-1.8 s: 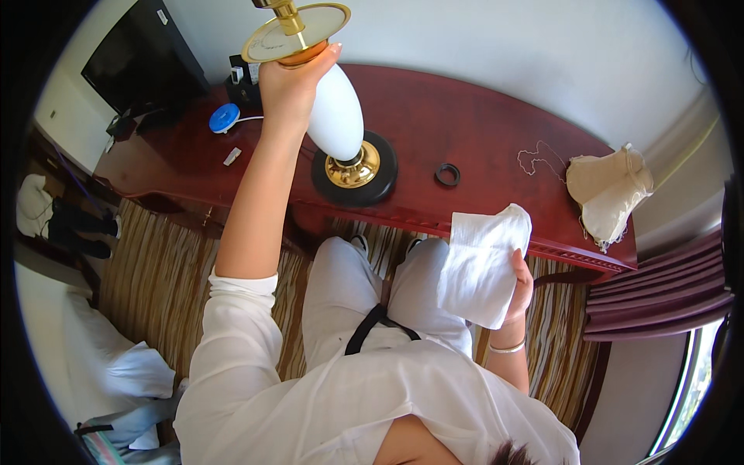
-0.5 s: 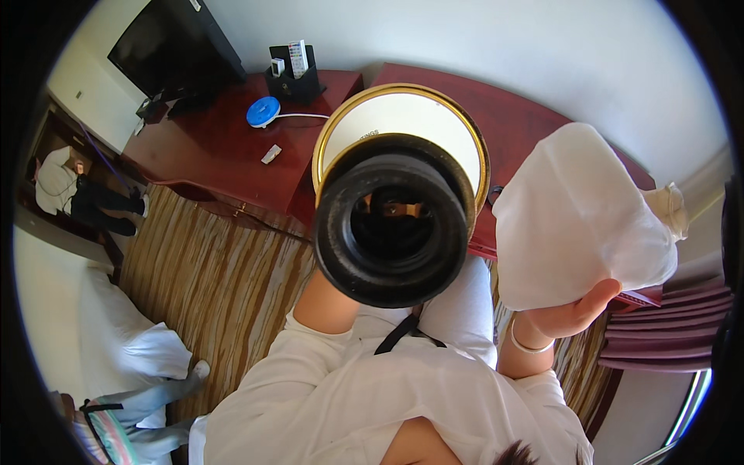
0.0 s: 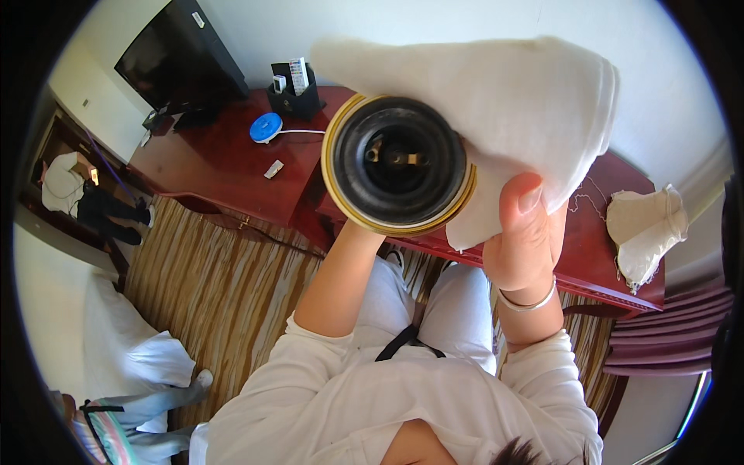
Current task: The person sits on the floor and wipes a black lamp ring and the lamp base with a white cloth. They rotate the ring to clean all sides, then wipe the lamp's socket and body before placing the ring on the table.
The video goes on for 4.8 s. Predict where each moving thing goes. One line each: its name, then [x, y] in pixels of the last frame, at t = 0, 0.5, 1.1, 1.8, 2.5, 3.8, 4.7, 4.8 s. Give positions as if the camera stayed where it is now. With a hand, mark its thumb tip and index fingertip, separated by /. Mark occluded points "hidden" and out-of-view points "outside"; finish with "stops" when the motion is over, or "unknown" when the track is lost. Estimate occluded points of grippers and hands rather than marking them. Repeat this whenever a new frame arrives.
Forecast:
white and gold table lamp: [395, 169] [415, 115] [420, 119] [444, 132] [453, 142] hidden hidden hidden
white cloth: [511, 116] [545, 125] [583, 119] [526, 45] [436, 33] [576, 114] [561, 134] [563, 111]
left hand: [435, 166]/[406, 125] [453, 110]/[412, 77] [442, 143]/[411, 95] [478, 151]/[457, 83] [483, 145]/[488, 78] unknown
right hand: [553, 210]/[512, 134] [494, 140]/[491, 89] [665, 174]/[615, 96] [479, 152]/[486, 53] [510, 142]/[456, 30] [458, 171]/[527, 86] [571, 179]/[579, 138] [595, 176]/[605, 133]

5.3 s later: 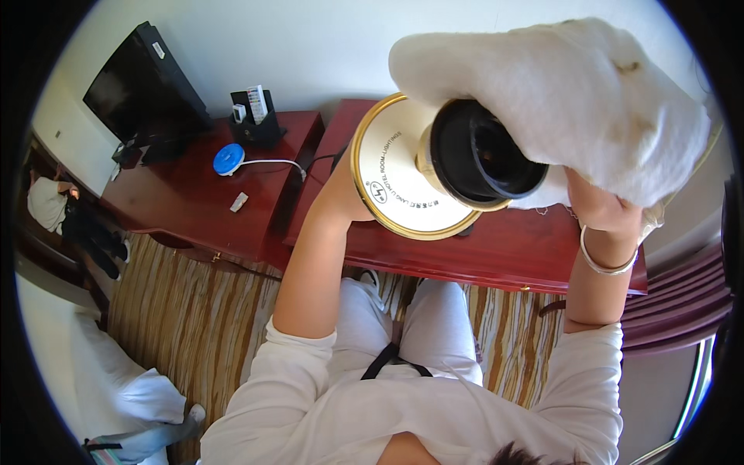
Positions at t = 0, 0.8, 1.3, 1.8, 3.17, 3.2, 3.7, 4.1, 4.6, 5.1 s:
white and gold table lamp: hidden [439, 156] [343, 136] [332, 133] [302, 128] [302, 128] [320, 127] [344, 126] [346, 130] [342, 123]
white cloth: [570, 102] [580, 178] [502, 194] [447, 204] [397, 222] [394, 225] [450, 179] [461, 160] [422, 42] [389, 14]
right hand: [568, 143]/[573, 116] [578, 199]/[596, 158] [602, 207]/[549, 156] [516, 178]/[480, 157] [427, 188]/[412, 181] [431, 185]/[416, 175] [478, 154]/[466, 145] [494, 139]/[484, 127] [445, 44]/[439, 32] [408, 26]/outside

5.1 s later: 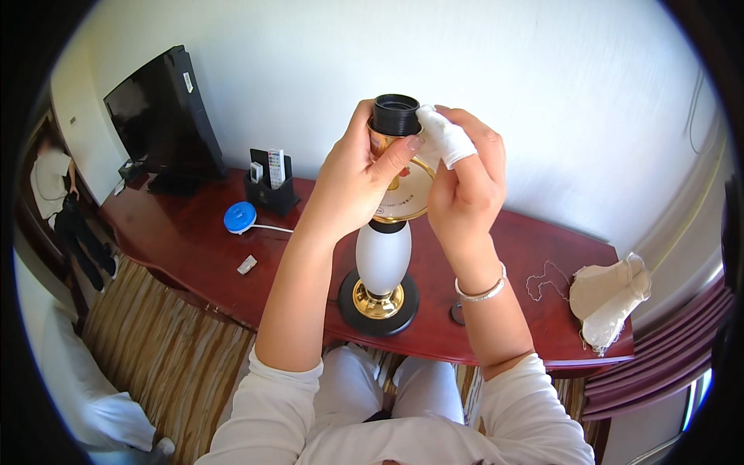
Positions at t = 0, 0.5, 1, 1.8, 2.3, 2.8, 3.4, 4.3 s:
white cloth: [444, 137] [447, 132] [433, 135] [448, 118] [436, 105] [391, 81] [400, 90] [475, 145]
right hand: [457, 150]/[435, 120] [446, 145]/[432, 118] [445, 147]/[419, 121] [445, 123]/[430, 107] [432, 110]/[416, 96] [395, 86]/[380, 95] [399, 86]/[387, 95] [504, 112]/[486, 101]

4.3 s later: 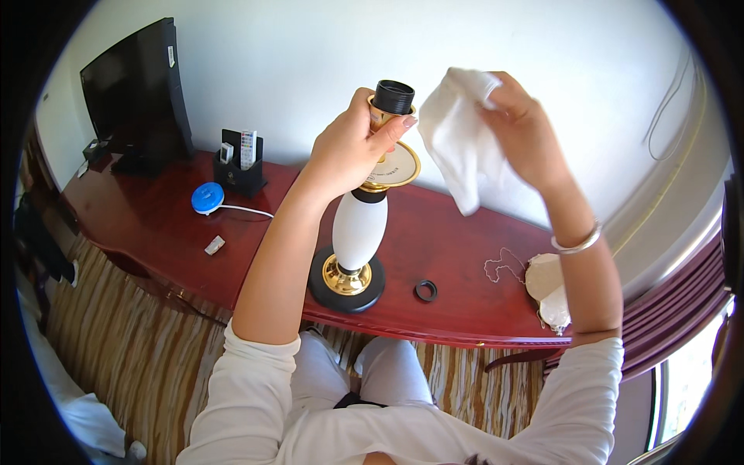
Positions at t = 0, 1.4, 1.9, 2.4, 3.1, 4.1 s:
white cloth: [457, 134] [413, 112] [471, 124] [433, 122] [423, 123] [411, 108]
left hand: [412, 120]/[389, 113] [413, 135]/[385, 116] [413, 130]/[391, 117] [407, 129]/[388, 116] [399, 133]/[387, 113] [409, 129]/[385, 115]
right hand: [485, 109]/[470, 98] [434, 136]/[420, 123] [488, 122]/[483, 111] [428, 127]/[426, 112] [425, 145]/[421, 127] [429, 135]/[412, 110]

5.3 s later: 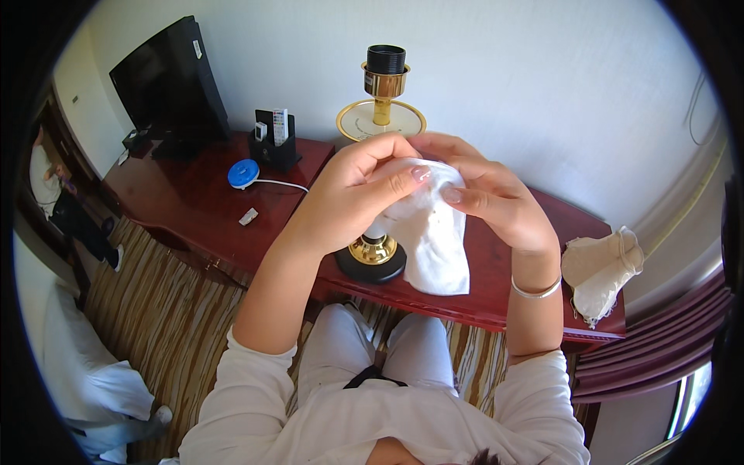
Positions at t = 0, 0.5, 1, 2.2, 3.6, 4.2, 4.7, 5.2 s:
white and gold table lamp: [379, 174] [379, 174] [368, 187] [368, 188] [372, 188] [366, 188] [370, 153] [370, 153]
white cloth: [428, 223] [397, 153] [391, 131] [398, 127] [388, 129] [381, 130] [416, 216] [425, 271]
left hand: [423, 172]/[419, 181] [375, 89]/[375, 95] [361, 66]/[363, 79] [365, 64]/[364, 80] [358, 69]/[353, 82] [341, 60]/[346, 69] [376, 171]/[365, 157] [299, 408]/[411, 224]
right hand: [451, 183]/[429, 191] [424, 89]/[416, 108] [423, 64]/[405, 73] [429, 57]/[429, 80] [422, 66]/[424, 84] [410, 67]/[402, 81] [459, 165]/[455, 168] [446, 238]/[448, 249]

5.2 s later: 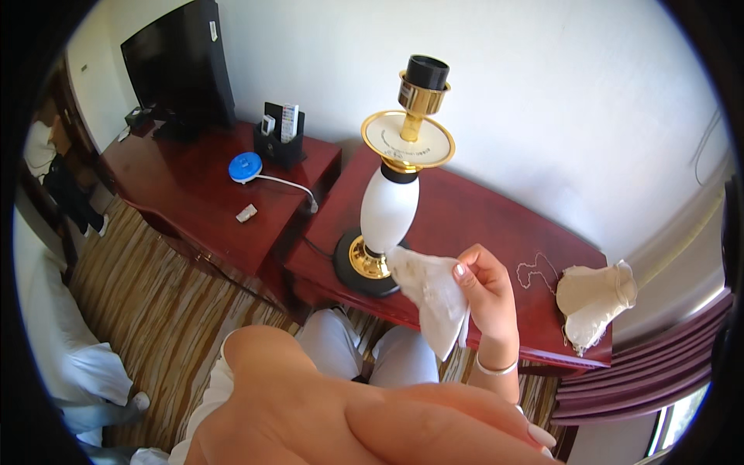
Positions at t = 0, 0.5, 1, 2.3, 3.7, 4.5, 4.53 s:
white cloth: [432, 296] [434, 305] [434, 308] [414, 132] [407, 120] stops
left hand: outside/[491, 305] [467, 168]/[407, 111] [433, 100]/[407, 78] [396, 61]/[393, 77] [380, 52]/[379, 64] [381, 58]/[383, 70] [380, 58]/[382, 69]
right hand: [457, 265]/[457, 275] [466, 271]/[463, 281] [461, 274]/[459, 284] [477, 84]/[459, 92] [464, 63]/[441, 67] [461, 71]/[440, 76] [460, 72]/[440, 76]

